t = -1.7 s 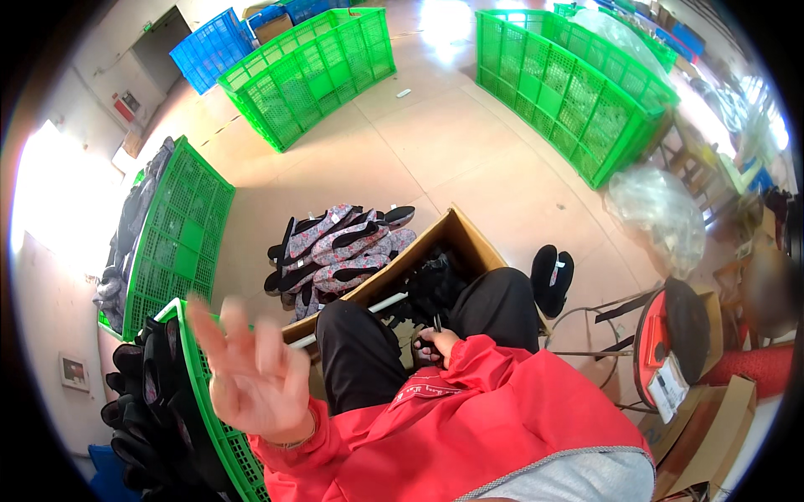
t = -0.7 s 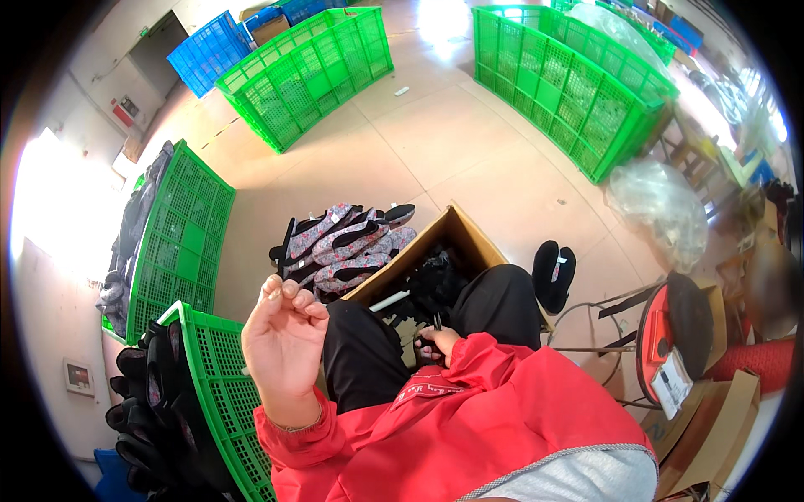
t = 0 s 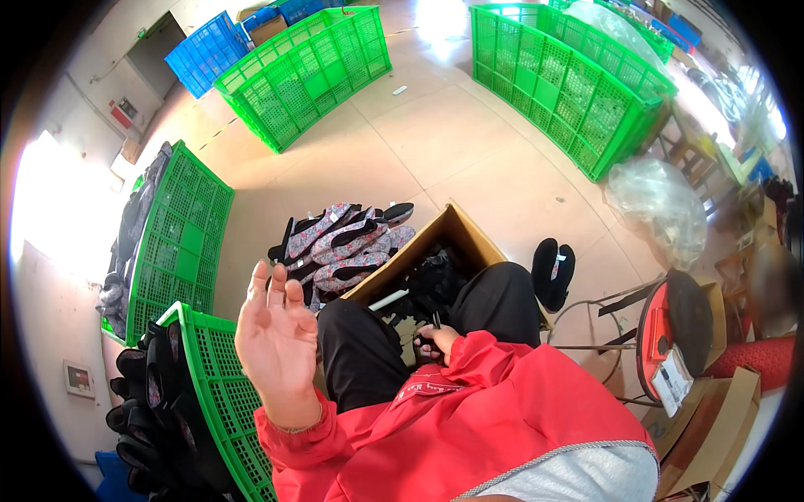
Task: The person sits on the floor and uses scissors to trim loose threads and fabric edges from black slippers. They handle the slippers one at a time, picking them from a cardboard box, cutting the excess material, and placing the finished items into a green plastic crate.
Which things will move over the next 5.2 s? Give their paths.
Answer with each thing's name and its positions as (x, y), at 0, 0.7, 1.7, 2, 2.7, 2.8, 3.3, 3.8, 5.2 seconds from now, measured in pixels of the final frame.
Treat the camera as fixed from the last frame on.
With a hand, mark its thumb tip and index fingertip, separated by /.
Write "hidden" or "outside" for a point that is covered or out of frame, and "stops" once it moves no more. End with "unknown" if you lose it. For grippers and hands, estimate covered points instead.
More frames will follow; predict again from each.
left hand: (254, 296)/(264, 267) (246, 299)/(262, 345) (254, 338)/(288, 370) (257, 333)/(289, 348) (292, 348)/(288, 322) (292, 345)/(294, 328) (293, 336)/(266, 294) (261, 337)/(283, 344) (349, 290)/(346, 281)

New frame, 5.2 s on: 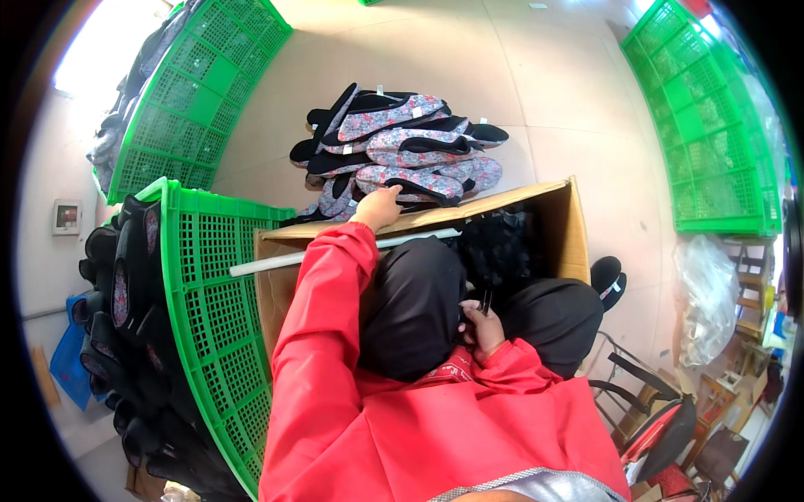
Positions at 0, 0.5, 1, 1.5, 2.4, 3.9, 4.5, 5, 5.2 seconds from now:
floral inside-out slipper with black trim: (412, 184) (415, 192) (388, 322) (393, 376) (379, 374) (388, 393) stops
small dark thread scissors: (486, 304) (487, 304) (495, 316) (469, 341) (478, 341) (515, 347) (467, 375) (457, 370) (451, 368)
left hand: (398, 205)/(398, 191) (395, 199)/(395, 193) (366, 363)/(362, 363) (403, 416)/(404, 403) (432, 388)/(438, 385) (442, 371)/(430, 359) (443, 355)/(423, 359) (445, 351)/(428, 359) (447, 352)/(431, 360)
right hand: (468, 307)/(464, 304) (468, 307)/(465, 304) (471, 317)/(469, 297) (446, 358)/(444, 331) (457, 351)/(453, 352) (498, 344)/(486, 342) (474, 384)/(470, 371) (458, 377)/(462, 375) (453, 376)/(459, 374)

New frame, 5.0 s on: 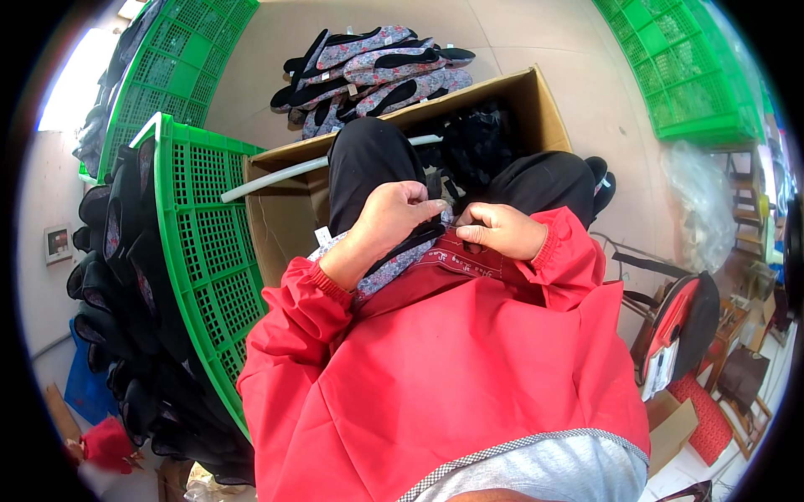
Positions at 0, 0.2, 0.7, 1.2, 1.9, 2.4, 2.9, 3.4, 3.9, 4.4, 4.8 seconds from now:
floral inside-out slipper with black trim: (391, 260) (390, 261) (389, 258) (409, 246) (403, 245) (410, 247) (407, 248) (407, 247) (399, 248) stops
small dark thread scissors: (456, 227) (449, 227) (456, 215) (463, 204) (469, 198) (474, 193) (487, 180) (480, 210) (472, 219) stops
left hand: (440, 206)/(424, 219) (442, 208)/(428, 219) (451, 207)/(435, 214) (458, 189)/(444, 198) (458, 222)/(448, 214) (456, 217)/(447, 210) (455, 213)/(443, 209) (455, 215)/(444, 207) (447, 213)/(436, 206) (445, 209)/(434, 207) (444, 207)/(435, 199)
right hand: (458, 231)/(462, 236) (453, 231)/(459, 236) (454, 224)/(454, 227) (469, 205)/(467, 209) (479, 199)/(473, 205) (481, 193)/(477, 199) (495, 177)/(489, 181) (487, 207)/(475, 211) (485, 216)/(475, 221) stops

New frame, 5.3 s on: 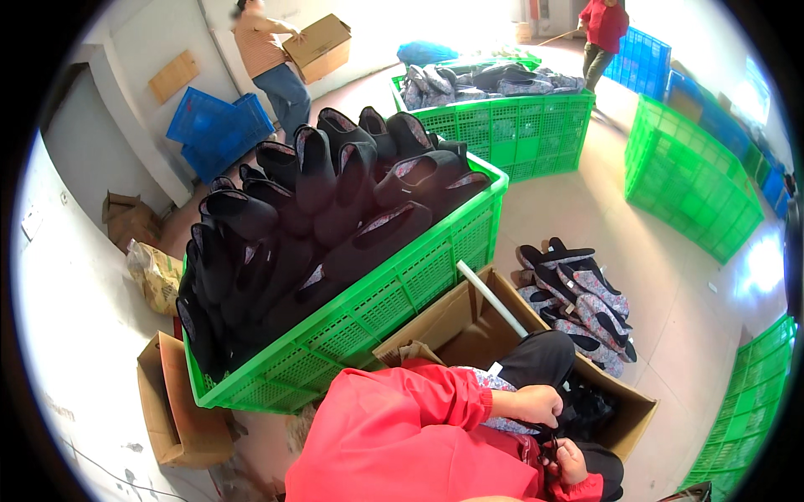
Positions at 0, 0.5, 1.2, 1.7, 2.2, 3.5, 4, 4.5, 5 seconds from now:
right hand: (562, 447)/(550, 448) (563, 449)/(550, 450) (560, 451)/(549, 449) (558, 452)/(547, 451) (553, 452)/(542, 451) (553, 440)/(543, 448) (549, 435)/(539, 445) stops

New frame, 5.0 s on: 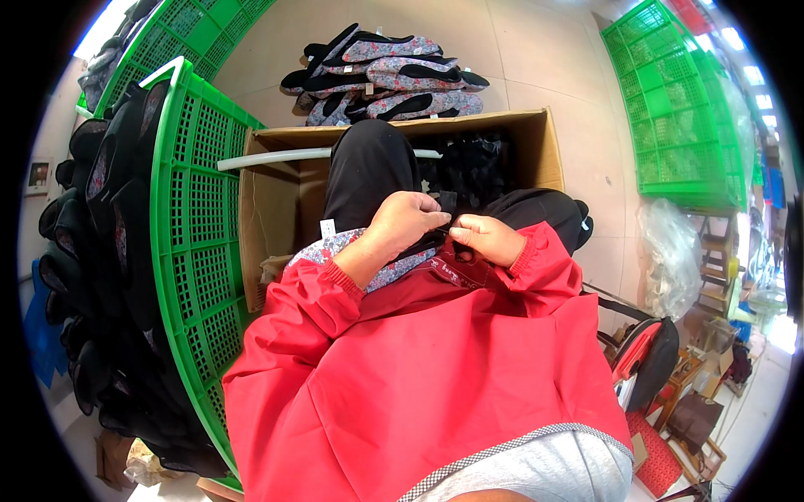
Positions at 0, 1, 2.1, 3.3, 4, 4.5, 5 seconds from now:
small dark thread scissors: (448, 230) (448, 230) (434, 240) (449, 226) (452, 226) (450, 222) (464, 215)
left hand: (445, 218)/(440, 223) (445, 216)/(439, 220) (418, 241)/(425, 228) (413, 236)/(429, 229) stops
right hand: (450, 230)/(453, 248) (451, 230)/(455, 243) (432, 250)/(431, 253) (429, 243)/(431, 248) (434, 240)/(435, 242) (431, 239)/(432, 245) (444, 221)/(443, 229)

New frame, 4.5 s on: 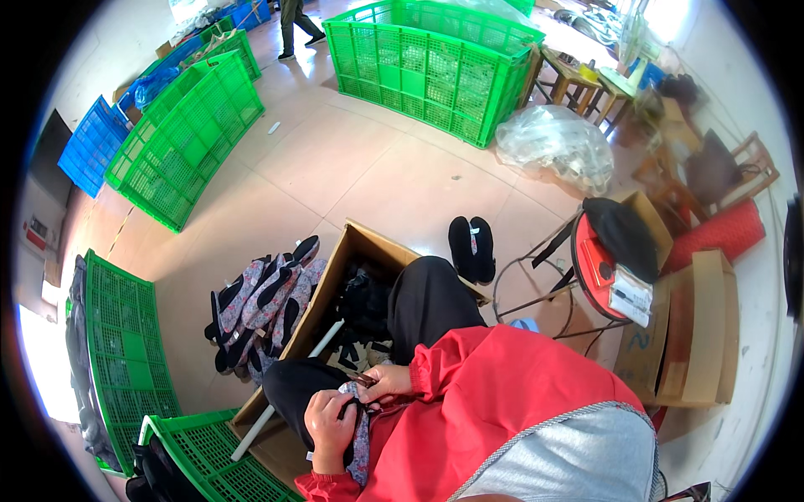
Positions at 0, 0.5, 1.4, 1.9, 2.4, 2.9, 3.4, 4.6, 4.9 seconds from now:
floral inside-out slipper with black trim: (354, 429) (357, 427) (353, 428) (349, 428) (351, 426) (353, 422) (357, 422) (337, 411) (325, 392)
small dark thread scissors: (361, 379) (364, 365) (364, 385) (364, 397) (355, 398) (353, 395) hidden hidden hidden
left hand: (351, 405)/(349, 399) (348, 405)/(346, 398) (335, 405)/(331, 399) (337, 403)/(332, 398) (337, 402)/(332, 400) (339, 400)/(334, 399) (338, 403)/(334, 395) (330, 401)/(320, 406) (304, 385)/(284, 368)
right hand: (361, 399)/(368, 400) (356, 383)/(363, 386) (367, 400)/(360, 395) (370, 400)/(365, 396) (360, 404)/(358, 397) (360, 399)/(359, 396) (352, 388)/(351, 384) (334, 383)/(330, 353) (316, 355)/(305, 335)

